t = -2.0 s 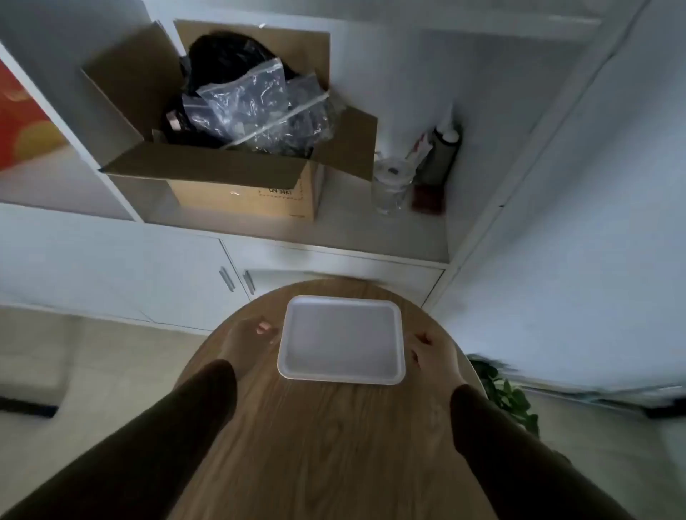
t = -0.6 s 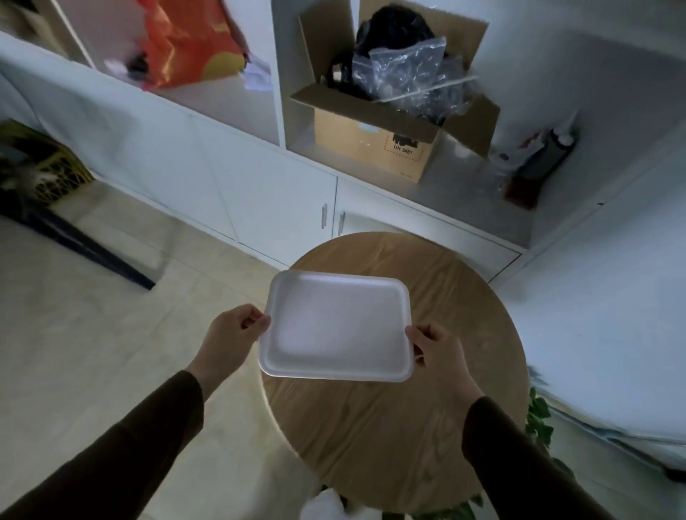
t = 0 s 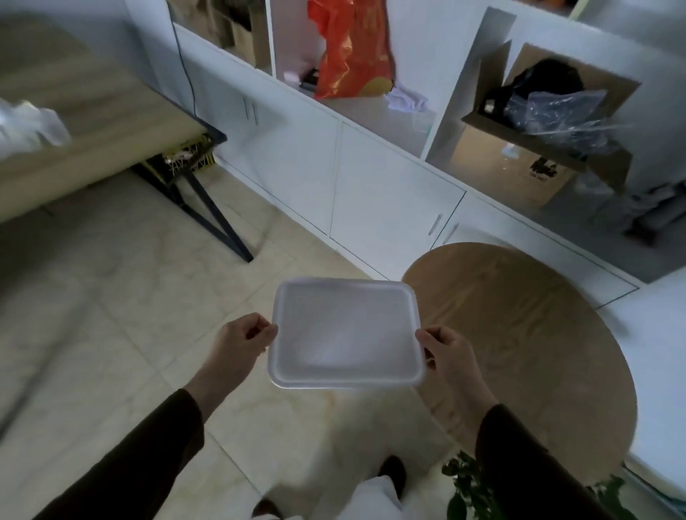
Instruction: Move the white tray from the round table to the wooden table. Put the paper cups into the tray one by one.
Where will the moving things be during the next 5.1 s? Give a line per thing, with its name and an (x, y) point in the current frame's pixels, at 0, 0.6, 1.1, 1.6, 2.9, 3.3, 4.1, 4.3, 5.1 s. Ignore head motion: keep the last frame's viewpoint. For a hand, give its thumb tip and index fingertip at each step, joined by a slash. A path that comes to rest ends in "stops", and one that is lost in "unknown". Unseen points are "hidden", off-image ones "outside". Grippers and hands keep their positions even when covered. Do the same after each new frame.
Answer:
white rectangular tray: (345, 333) (230, 308) (159, 249) (92, 211) (3, 112) outside outside outside outside
translucent plastic cup: hidden (46, 126) (46, 126) (46, 126) (46, 126) (46, 126) (46, 126) (46, 126) outside
left hand: (271, 329)/(265, 345) (148, 320)/(142, 337) (75, 259)/(72, 271) (4, 220)/(0, 232) outside outside outside outside outside
right hand: (419, 334)/(413, 341) (301, 293)/(298, 299) (229, 233)/(225, 238) (160, 197)/(159, 202) (67, 96)/(66, 105) (36, 91)/(36, 100) outside/(7, 116) (12, 112)/(40, 100) outside

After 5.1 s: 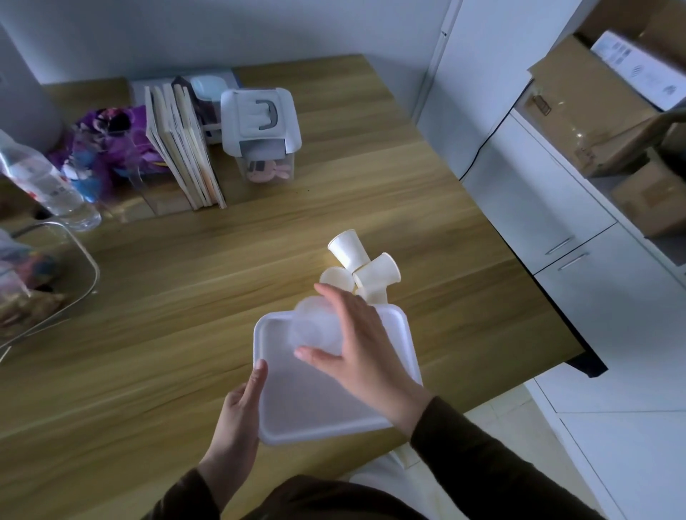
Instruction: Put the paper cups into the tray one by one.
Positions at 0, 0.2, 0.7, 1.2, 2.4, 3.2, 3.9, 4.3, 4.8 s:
white rectangular tray: (334, 375) (336, 383) (329, 400) (330, 410) (333, 411) (328, 426) (327, 409) (336, 406) (333, 402)
translucent plastic cup: (316, 327) (285, 340) (277, 359) (280, 371) (292, 372) hidden hidden hidden hidden
translucent plastic cup: (337, 281) (337, 281) (337, 281) (333, 285) (291, 368) (291, 381) (288, 363) (297, 358) (293, 356)
translucent plastic cup: (338, 322) (338, 322) (338, 322) (338, 322) (338, 322) (332, 321) (348, 356) (348, 363) (344, 359)
left hand: (259, 359)/(292, 378) (259, 367)/(294, 383) (250, 388)/(285, 398) (252, 399)/(285, 407) (264, 394)/(291, 406) (261, 406)/(287, 418) (261, 390)/(290, 402) (268, 385)/(296, 398) (264, 381)/(291, 393)
right hand: (298, 348)/(317, 289) (272, 362)/(286, 305) (319, 298)/(338, 266) (325, 297)/(331, 260) (348, 304)/(362, 295) (327, 301)/(339, 315) (336, 382)/(351, 344) (334, 394)/(355, 343) (357, 297)/(381, 314)

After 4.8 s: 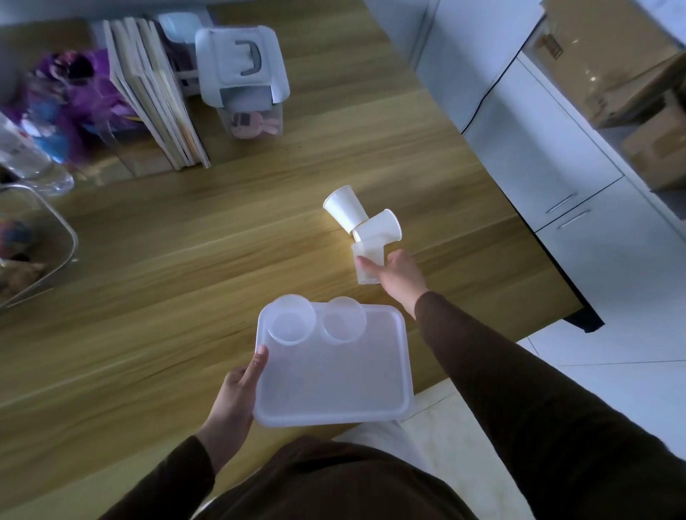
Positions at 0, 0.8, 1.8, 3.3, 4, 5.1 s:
white rectangular tray: (333, 363) (341, 357) (327, 351) (334, 342) (328, 338) (350, 348)
translucent plastic cup: (290, 319) (301, 311) (285, 307) (282, 300) (277, 298) (301, 298)
translucent plastic cup: (369, 262) (369, 293) (338, 307) (336, 296) (331, 294) (357, 299)
white paper cup: (378, 228) (378, 228) (377, 230) (384, 300) (377, 296) (404, 318)
white paper cup: (345, 208) (345, 208) (345, 208) (345, 208) (359, 203) (411, 307)
left hand: (261, 345)/(290, 356) (271, 336)/(298, 346) (256, 330)/(284, 341) (262, 325)/(290, 332) (255, 321)/(285, 329) (278, 324)/(307, 330)
right hand: (355, 258)/(380, 275) (351, 322)/(367, 274) (375, 201)/(367, 234) (383, 225)/(397, 210) (348, 206)/(363, 202) (440, 329)/(429, 333)

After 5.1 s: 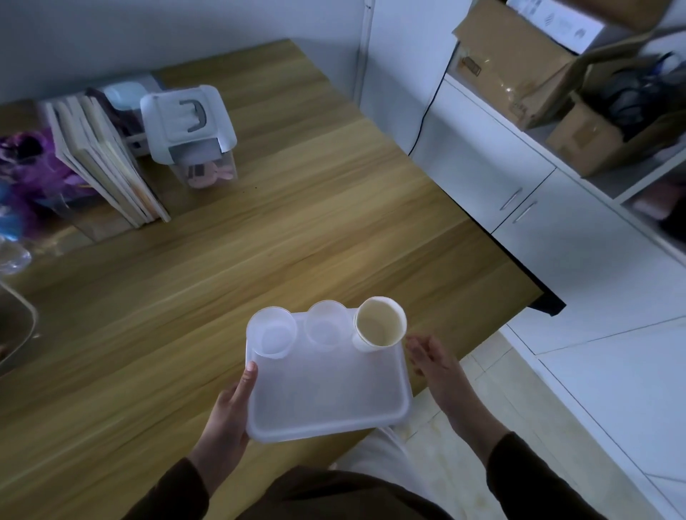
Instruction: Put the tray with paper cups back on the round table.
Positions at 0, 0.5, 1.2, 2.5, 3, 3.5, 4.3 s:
white rectangular tray: (327, 373) (369, 385) outside outside outside outside outside
translucent plastic cup: (272, 332) (325, 328) (552, 462) outside outside outside outside
translucent plastic cup: (327, 324) (382, 336) outside outside outside outside outside
white paper cup: (379, 323) (436, 353) outside outside hidden outside outside
left hand: (251, 362)/(283, 364) (302, 355)/(325, 364) (542, 497)/(506, 485) outside outside outside outside
right hand: (408, 339)/(401, 345) (443, 389)/(446, 396) outside outside unknown

